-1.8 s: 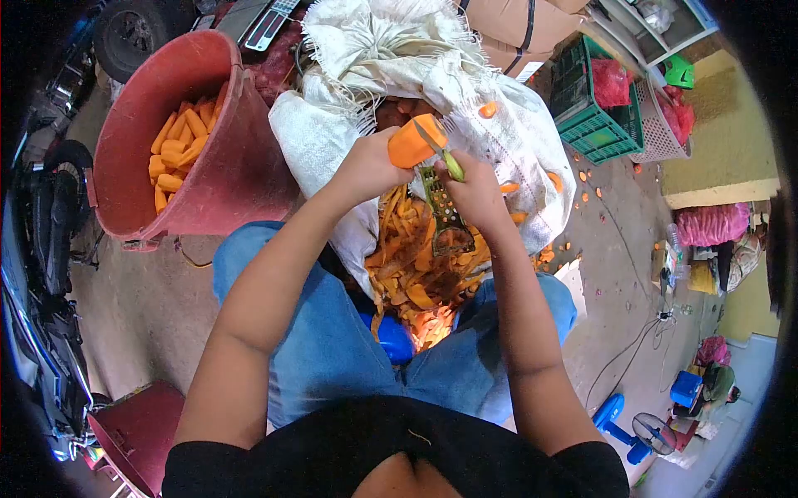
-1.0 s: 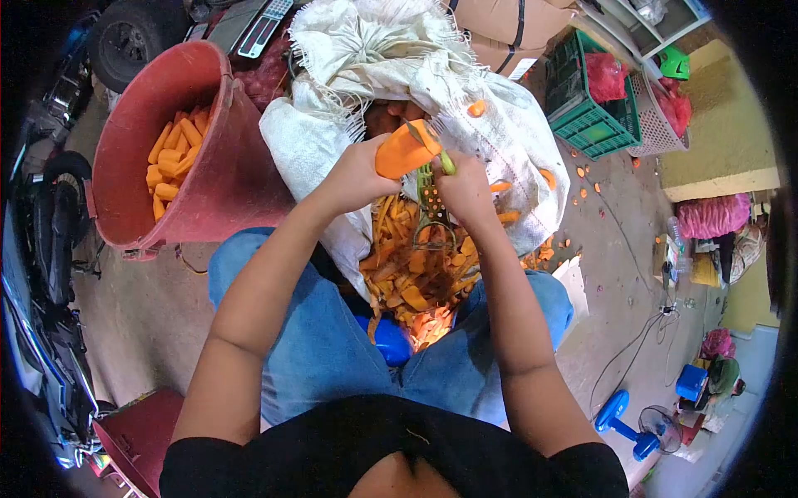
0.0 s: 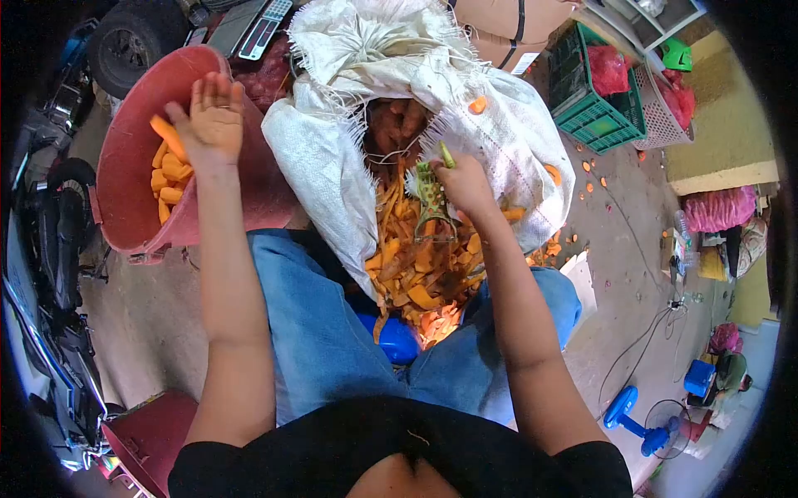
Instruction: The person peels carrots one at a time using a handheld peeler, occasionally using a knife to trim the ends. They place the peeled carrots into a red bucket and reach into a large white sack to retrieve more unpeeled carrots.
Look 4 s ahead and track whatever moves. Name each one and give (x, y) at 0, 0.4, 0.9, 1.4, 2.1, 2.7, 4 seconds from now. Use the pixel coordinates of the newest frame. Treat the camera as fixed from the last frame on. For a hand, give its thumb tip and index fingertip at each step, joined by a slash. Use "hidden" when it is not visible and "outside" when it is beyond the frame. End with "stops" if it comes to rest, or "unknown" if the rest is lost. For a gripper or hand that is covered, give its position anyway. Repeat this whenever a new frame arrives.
large carrot: hidden hidden hidden hidden (378, 181) (415, 133) (399, 197)
green-handled knife: (445, 152) (453, 153) (452, 157) (471, 156) (487, 154) (503, 131) (523, 135)
green grater-peeler: (431, 199) (436, 198) (438, 202) (453, 202) (465, 192) (458, 181) (467, 160)
left hand: (169, 109)/(201, 80) (359, 187)/(362, 164) (314, 213)/(313, 191) (350, 224)/(349, 196) (351, 194)/(361, 160) (367, 176)/(390, 138) (385, 160)/(408, 176)
right hand: (434, 161)/(439, 166) (443, 160)/(448, 164) (443, 160)/(451, 166) (460, 163)/(463, 166) (474, 160)/(478, 161) (474, 144)/(470, 150) (492, 135)/(487, 139)

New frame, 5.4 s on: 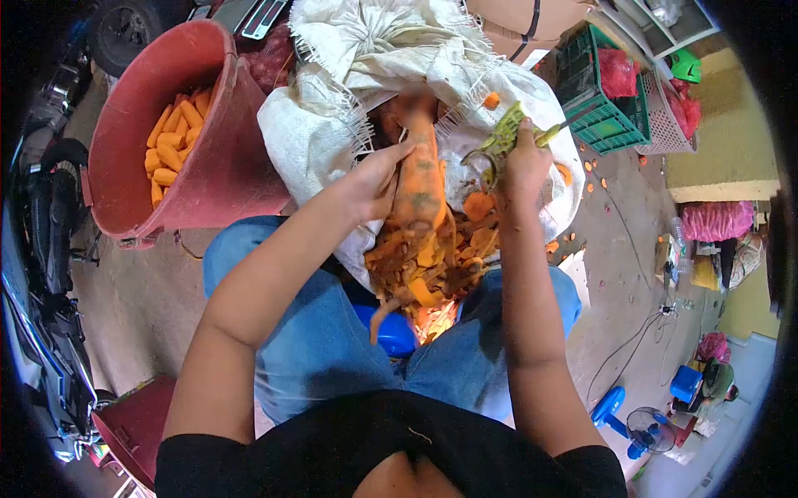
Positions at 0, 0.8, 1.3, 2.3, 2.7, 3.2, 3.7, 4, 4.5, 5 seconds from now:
large carrot: (420, 177) (432, 216) (416, 175) (412, 170) (410, 158) (413, 150) (424, 170) (423, 179) (424, 169) (441, 212)
green-handled knife: (554, 129) (527, 126) (565, 130) (580, 140) (564, 134) (526, 125) (542, 126) (529, 120) (531, 133) (580, 142)
green grater-peeler: (497, 143) (480, 144) (503, 140) (525, 141) (511, 141) (471, 152) (486, 145) (473, 151) (461, 163) (528, 142)
left hand: (415, 137)/(434, 153) (444, 169)/(461, 192) (422, 139)/(438, 159) (404, 132)/(432, 154) (399, 121)/(433, 139) (398, 124)/(433, 139) (417, 142)/(443, 162) (424, 150)/(449, 167) (416, 140)/(451, 151) (448, 169)/(468, 202)
right hand: (524, 121)/(512, 129) (502, 118)/(499, 131) (537, 118)/(521, 125) (556, 127)/(543, 130) (535, 125)/(523, 131) (495, 124)/(486, 130) (513, 117)/(498, 118) (497, 116)/(479, 124) (502, 124)/(480, 131) (561, 126)/(545, 136)

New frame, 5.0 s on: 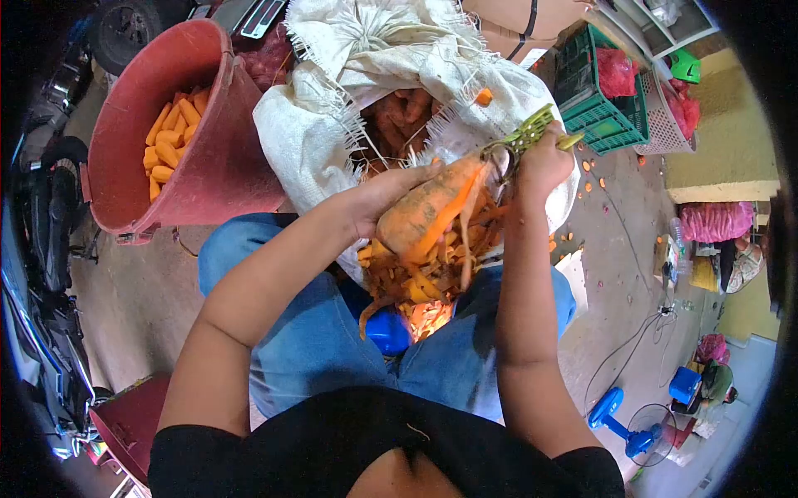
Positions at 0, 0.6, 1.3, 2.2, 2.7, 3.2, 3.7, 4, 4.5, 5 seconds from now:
large carrot: (431, 208) (409, 174) (416, 185) (414, 192) (405, 167) (434, 203) (410, 171) (407, 172) (413, 173) (410, 162)
green-handled knife: (574, 138) (527, 123) (576, 130) (580, 131) (478, 132) (587, 136) (532, 115) (524, 115) (508, 113) (541, 119)
green grater-peeler: (521, 138) (461, 142) (515, 133) (520, 132) (423, 164) (532, 132) (468, 140) (463, 142) (448, 151) (472, 139)
left hand: (438, 164)/(458, 198) (411, 141)/(433, 159) (419, 149)/(447, 175) (415, 150)/(442, 183) (395, 140)/(425, 155) (435, 161)/(455, 195) (411, 135)/(434, 158) (406, 139)/(426, 155) (413, 143)/(433, 156) (404, 129)/(431, 151)
right hand: (554, 122)/(538, 132) (495, 112)/(481, 120) (552, 116)/(530, 122) (555, 116)/(533, 122) (455, 119)/(455, 129) (563, 117)/(553, 119) (504, 102)/(486, 112) (495, 105)/(474, 116) (479, 106)/(462, 116) (511, 105)/(487, 120)

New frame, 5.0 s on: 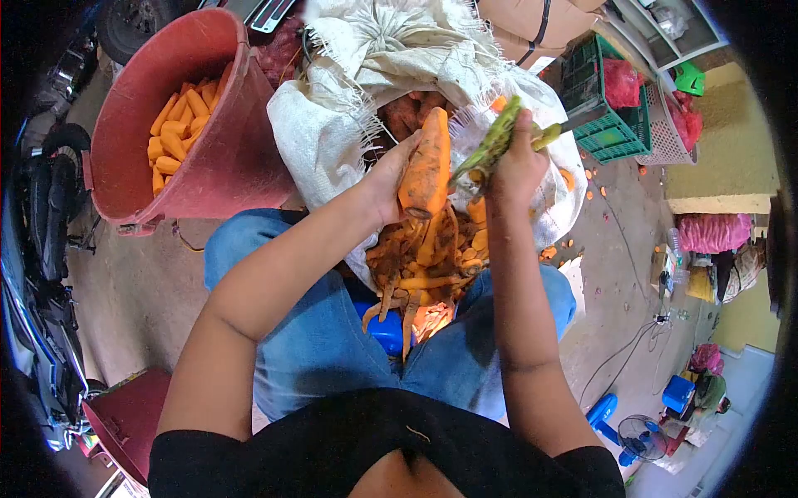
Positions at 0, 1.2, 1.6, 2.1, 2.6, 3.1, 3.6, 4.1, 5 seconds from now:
large carrot: (426, 164) (419, 162) (435, 218) (419, 157) (459, 230) (433, 175) (415, 148) (386, 125) (439, 146)
green-handled knife: (557, 129) (522, 127) (558, 136) (547, 131) (594, 154) (575, 147) (531, 124) (455, 126) (466, 105)
green grater-peeler: (490, 144) (451, 155) (505, 141) (474, 148) (548, 146) (526, 143) (489, 153) (446, 182) (444, 207)
left hand: (422, 131)/(448, 154) (419, 133)/(446, 151) (451, 173)/(467, 195) (420, 128)/(443, 154) (467, 194)/(476, 216) (439, 145)/(450, 154) (438, 168)/(431, 134) (391, 149)/(386, 118) (464, 177)/(459, 126)
right hand: (530, 114)/(505, 127) (490, 115)/(477, 125) (539, 121)/(524, 135) (514, 114)/(490, 127) (581, 134)/(561, 137) (559, 129)/(534, 139) (524, 115)/(510, 131) (447, 143)/(450, 143) (434, 143)/(416, 139)

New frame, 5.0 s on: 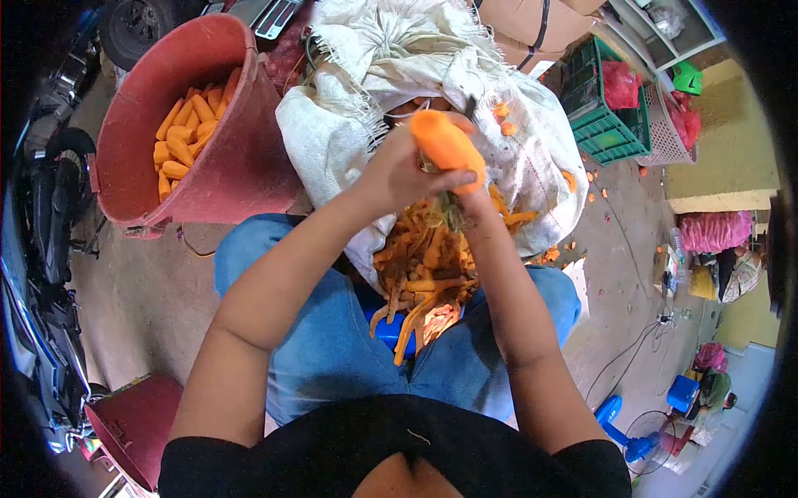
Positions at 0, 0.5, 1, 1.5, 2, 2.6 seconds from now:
large carrot: (446, 149) (434, 140) (438, 152) (445, 144) (454, 156) (435, 137)
green-handled knife: (470, 110) (503, 124) (485, 147) (481, 156) (493, 165) (545, 146)
green grater-peeler: (450, 209) (469, 191) (469, 202) (473, 205) (475, 213) (504, 187)
left hand: (471, 179)/(466, 130) (411, 149)/(400, 118) (422, 180)/(426, 149) (430, 168)/(429, 142) (442, 187)/(444, 154) (425, 154)/(426, 125)
right hand: (440, 147)/(422, 143) (477, 134)/(467, 139) (468, 158)/(469, 150) (477, 170)/(483, 172) (484, 168)/(484, 173) (512, 150)/(498, 156)

